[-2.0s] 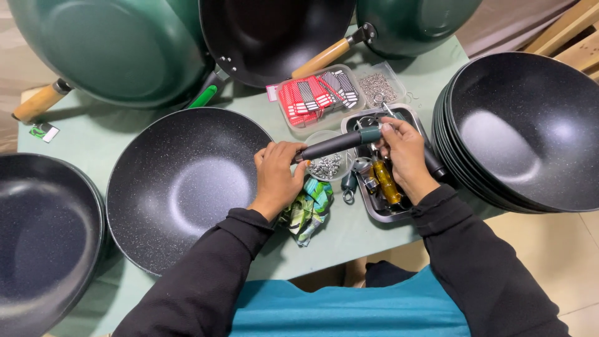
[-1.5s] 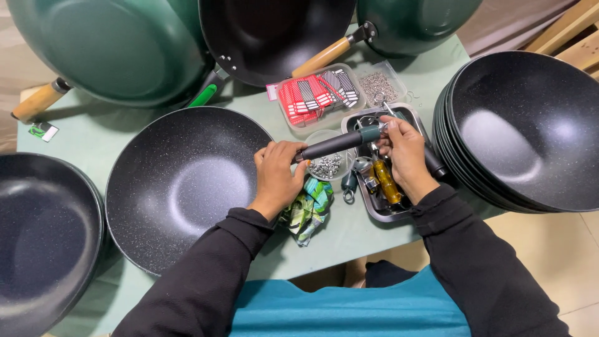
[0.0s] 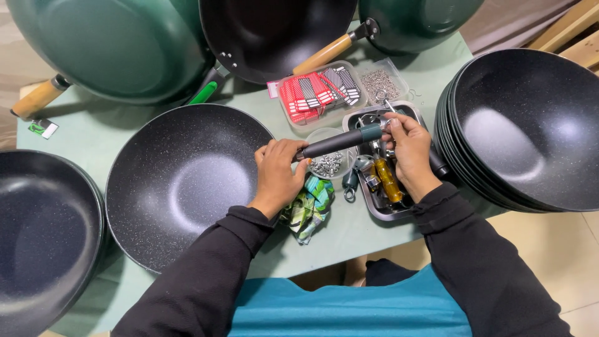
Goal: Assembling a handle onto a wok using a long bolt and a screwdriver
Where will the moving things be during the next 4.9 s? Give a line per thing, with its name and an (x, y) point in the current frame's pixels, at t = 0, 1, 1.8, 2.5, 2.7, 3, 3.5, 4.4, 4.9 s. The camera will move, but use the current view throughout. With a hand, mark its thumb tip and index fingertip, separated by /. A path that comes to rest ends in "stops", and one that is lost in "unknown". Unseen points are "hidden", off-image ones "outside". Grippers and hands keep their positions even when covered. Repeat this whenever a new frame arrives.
right hand: (393, 120)/(386, 114) (383, 123)/(383, 116) (382, 122)/(382, 117) (376, 127)/(379, 119) (378, 127)/(377, 119) (378, 124)/(379, 118) (383, 124)/(379, 121) (391, 121)/(381, 118) (389, 121)/(383, 112)

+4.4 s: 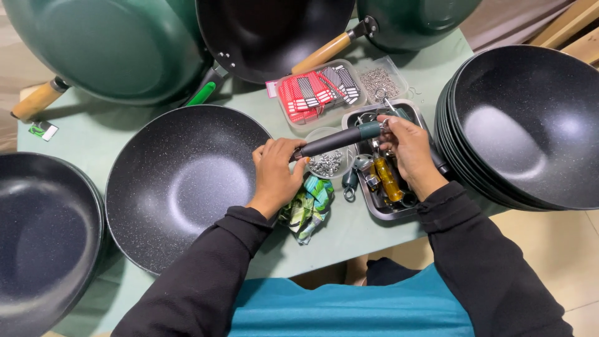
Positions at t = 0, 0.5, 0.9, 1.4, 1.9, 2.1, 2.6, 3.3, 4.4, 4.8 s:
right hand: (391, 120)/(381, 116) (389, 120)/(383, 110) (390, 118)/(381, 119) (385, 125)/(383, 112) (387, 123)/(382, 119) (387, 122)/(382, 117) (387, 122)/(381, 126) (390, 120)/(381, 125) (389, 122)/(377, 128) (388, 128)/(380, 118)

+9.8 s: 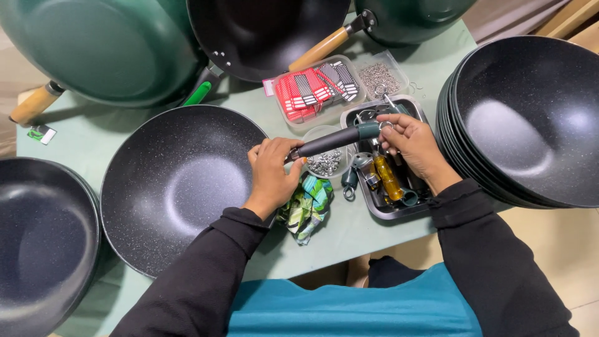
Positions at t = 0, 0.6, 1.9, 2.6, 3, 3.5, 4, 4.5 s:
right hand: (383, 130)/(379, 119) (389, 118)/(377, 125) (387, 124)/(377, 123) (384, 128)/(376, 122) (384, 124)/(377, 120) (381, 131)/(378, 117) (383, 120)/(377, 124) (386, 124)/(379, 121)

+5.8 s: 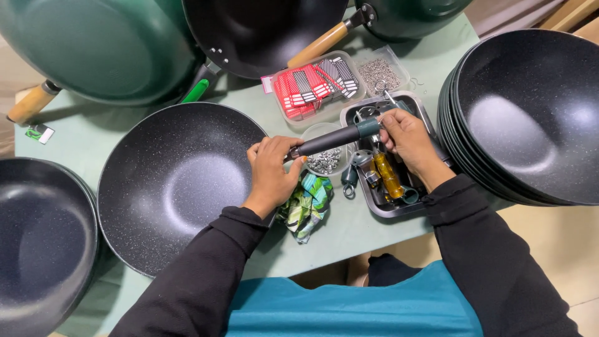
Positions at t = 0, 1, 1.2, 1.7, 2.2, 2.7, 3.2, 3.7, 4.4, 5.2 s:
right hand: (385, 115)/(377, 120) (384, 114)/(377, 119) (385, 115)/(376, 120) (383, 114)/(374, 113) (379, 125)/(376, 111) (380, 116)/(374, 121) (380, 112)/(376, 124) (379, 114)/(372, 118) (379, 117)/(374, 117) (381, 131)/(378, 111)

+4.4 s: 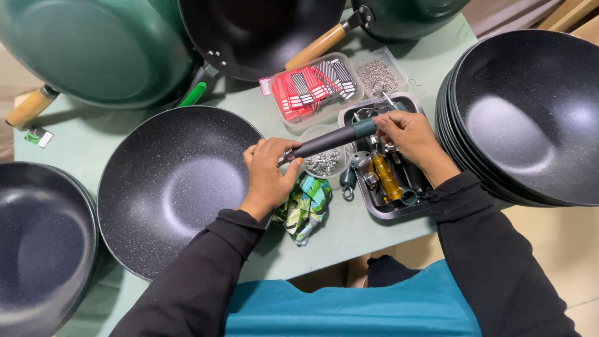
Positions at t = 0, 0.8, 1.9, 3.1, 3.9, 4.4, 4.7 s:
right hand: (378, 117)/(373, 118) (379, 132)/(377, 112) (380, 119)/(379, 128) (380, 118)/(378, 114) (377, 116)/(374, 116) (382, 117)/(380, 129) (379, 117)/(379, 111)

